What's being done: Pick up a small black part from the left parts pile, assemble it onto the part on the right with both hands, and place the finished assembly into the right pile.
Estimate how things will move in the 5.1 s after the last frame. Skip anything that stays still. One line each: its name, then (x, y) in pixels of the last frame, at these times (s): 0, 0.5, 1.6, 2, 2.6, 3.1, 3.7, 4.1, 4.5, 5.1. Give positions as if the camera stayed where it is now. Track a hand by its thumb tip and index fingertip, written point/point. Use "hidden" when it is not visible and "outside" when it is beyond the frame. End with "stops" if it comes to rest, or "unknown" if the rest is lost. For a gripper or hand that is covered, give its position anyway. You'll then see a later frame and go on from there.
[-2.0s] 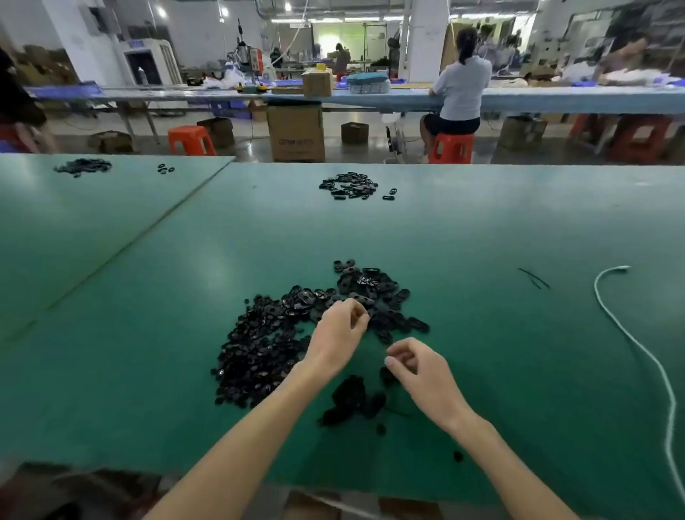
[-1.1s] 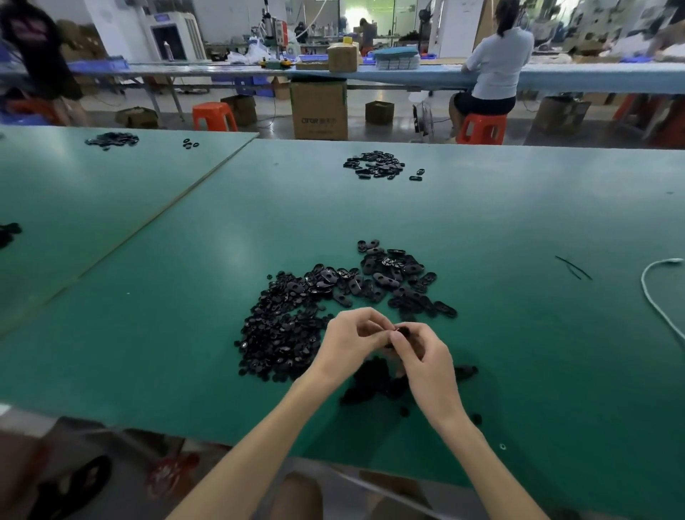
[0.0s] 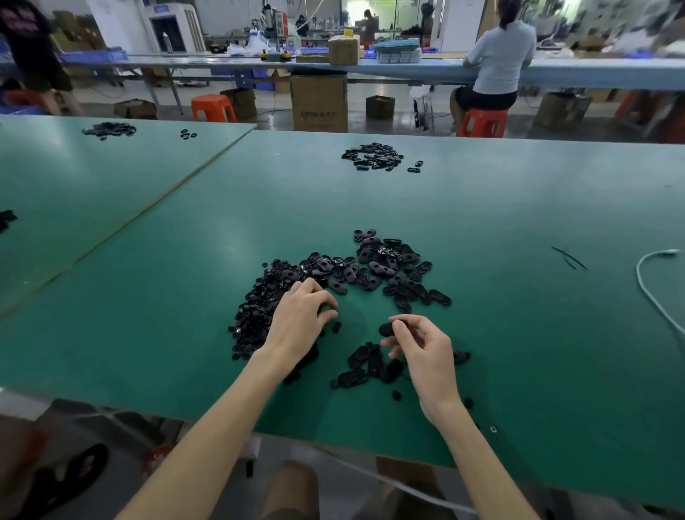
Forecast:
left hand: (336, 308)/(333, 301) (338, 292)/(342, 299) (374, 318)/(377, 312) (376, 317)/(377, 314) (364, 312)/(366, 311) (378, 325)/(380, 315) (383, 328)/(377, 320) (381, 324)/(377, 324) (378, 324)/(377, 324) (380, 321)/(381, 315)
right hand: (398, 324)/(392, 323) (402, 324)/(396, 321) (392, 328)/(402, 319) (387, 331)/(400, 320) (395, 329)/(396, 313) (393, 330)/(397, 316) (389, 332)/(391, 318) (387, 332)/(390, 317) (389, 331)/(390, 317) (393, 329)/(394, 316)

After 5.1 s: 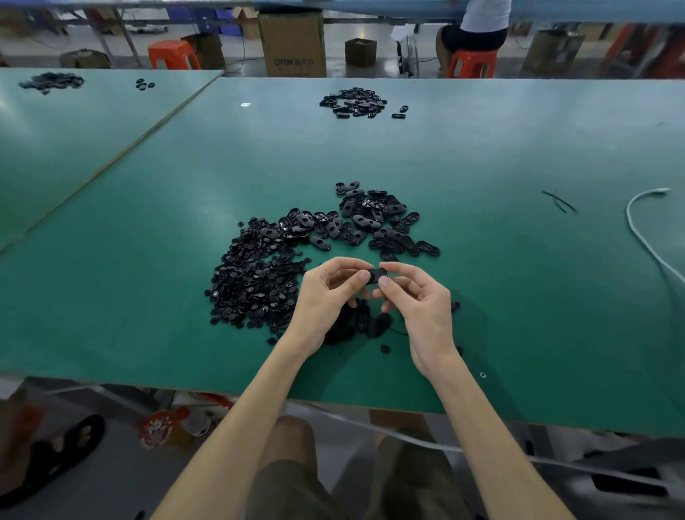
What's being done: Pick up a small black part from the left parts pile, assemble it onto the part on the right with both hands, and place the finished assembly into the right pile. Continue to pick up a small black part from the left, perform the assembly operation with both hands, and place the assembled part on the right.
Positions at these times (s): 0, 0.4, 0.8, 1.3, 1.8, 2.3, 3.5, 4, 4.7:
black oval plastic shell: (376, 276) (377, 274) (377, 278) (376, 274) (373, 276) (369, 275) (367, 284) (376, 280) (442, 251)
left hand: (367, 274)/(367, 268) (369, 276)/(371, 270) (369, 276)/(373, 272) (367, 275)/(370, 271) (364, 276)/(367, 270) (367, 274)/(371, 268) (363, 289)/(373, 278) (371, 284)/(377, 272) (428, 252)/(433, 242)
right hand: (380, 282)/(381, 268) (384, 280)/(381, 263) (387, 278)/(384, 264) (382, 279)/(382, 266) (372, 285)/(379, 271) (363, 291)/(375, 292) (378, 282)/(381, 284) (385, 278)/(386, 277) (387, 279)/(385, 276)

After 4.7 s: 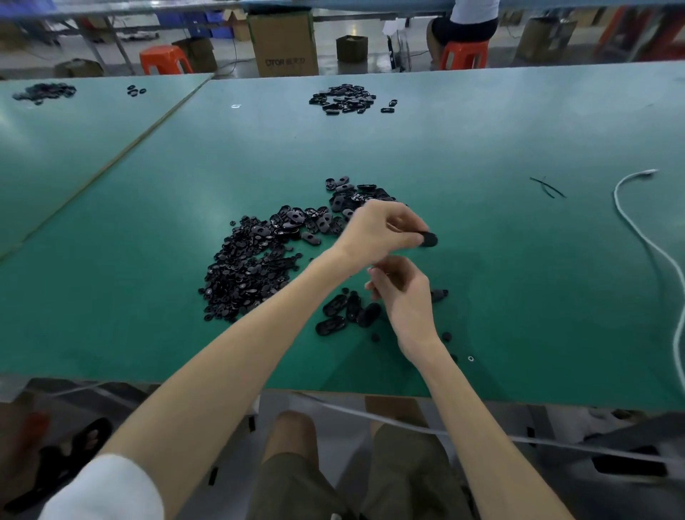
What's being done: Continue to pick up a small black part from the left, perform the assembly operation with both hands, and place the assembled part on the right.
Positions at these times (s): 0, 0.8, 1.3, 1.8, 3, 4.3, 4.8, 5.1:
black oval plastic shell: (426, 239) (442, 241) (461, 259) stops
black oval plastic shell: hidden hidden hidden hidden (364, 279) (361, 264) (356, 265) (352, 269)
small black round button: hidden hidden hidden (346, 291) (350, 267) (335, 272) hidden hidden
left hand: (414, 242)/(419, 232) (429, 245)/(433, 237) (416, 232)/(425, 232) (342, 295)/(340, 288) (352, 276)/(345, 273) (332, 276)/(327, 278) (345, 274)/(339, 272) (343, 276)/(339, 273)
right hand: (376, 270)/(373, 268) (373, 278)/(370, 275) (371, 277)/(365, 273) (402, 259)/(394, 249) (369, 270)/(368, 260) (371, 270)/(373, 260) (364, 273)/(364, 257) (355, 281)/(359, 271)

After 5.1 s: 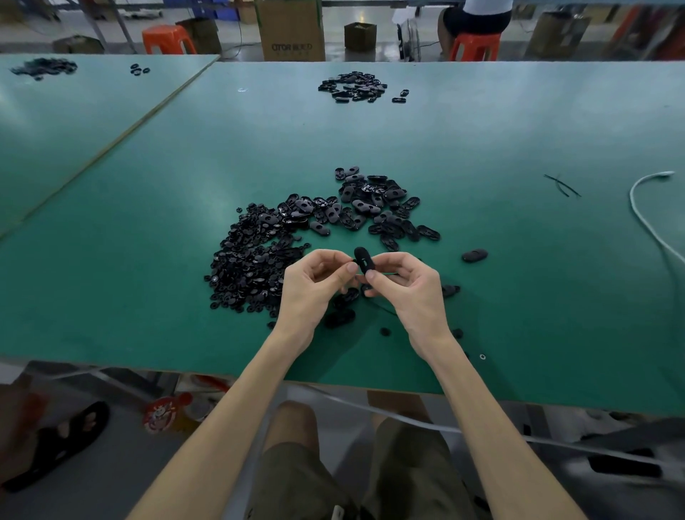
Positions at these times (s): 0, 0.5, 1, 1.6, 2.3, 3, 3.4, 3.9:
left hand: (354, 268)/(350, 266) (363, 270)/(360, 270) (361, 266)/(353, 272) (356, 264)/(356, 266) (367, 274)/(370, 275) (350, 262)/(349, 258) (355, 267)/(361, 251) (350, 276)/(364, 260)
right hand: (366, 274)/(371, 264) (365, 278)/(373, 266) (363, 279)/(370, 266) (361, 276)/(370, 264) (373, 265)/(369, 259) (354, 279)/(367, 263) (349, 284)/(365, 266) (363, 272)/(365, 274)

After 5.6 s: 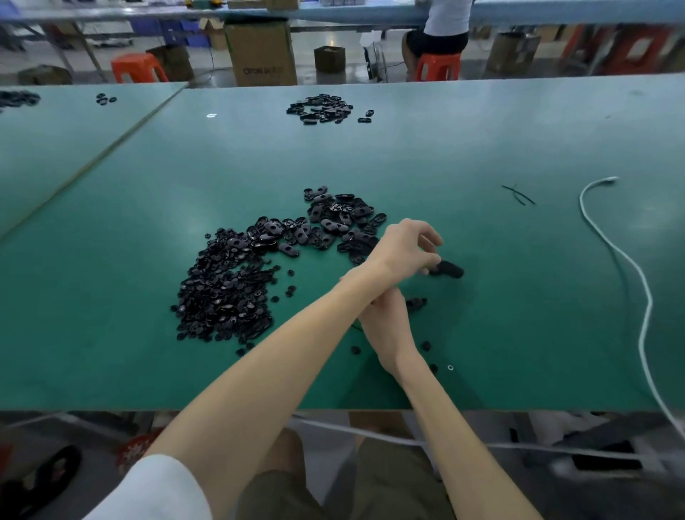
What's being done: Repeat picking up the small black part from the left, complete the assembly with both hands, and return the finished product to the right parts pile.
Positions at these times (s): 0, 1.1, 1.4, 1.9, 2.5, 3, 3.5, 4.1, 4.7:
black oval plastic shell: hidden (347, 270) (349, 280) (341, 282) (346, 275) (349, 277) (348, 276) (348, 272) (343, 271)
left hand: (428, 256)/(432, 245) (341, 262)/(346, 262) (334, 263)/(334, 261) (291, 272)/(289, 271) (316, 264)/(317, 268) (326, 273)/(324, 275) (325, 278)/(323, 277) (342, 277)/(338, 274) (340, 277)/(330, 277)
right hand: (354, 300)/(354, 306) (358, 276)/(359, 265) (356, 280)/(352, 273) (349, 285)/(342, 274) (350, 284)/(349, 270) (352, 284)/(353, 272) (350, 284)/(355, 277) (347, 283)/(354, 278) (346, 282)/(347, 276)

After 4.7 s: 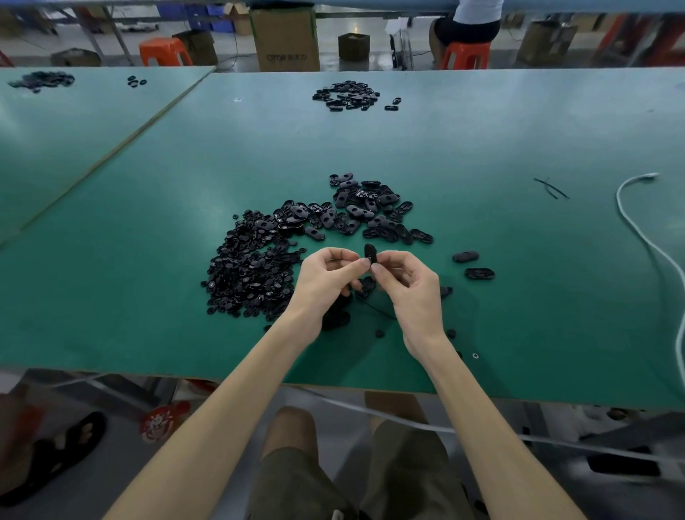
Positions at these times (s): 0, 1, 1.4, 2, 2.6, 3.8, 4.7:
black oval plastic shell: (370, 256) (367, 260) (363, 262) (363, 265) stops
left hand: (368, 262)/(356, 261) (365, 264)/(357, 263) (363, 265)/(362, 250) (360, 272)/(355, 267) stops

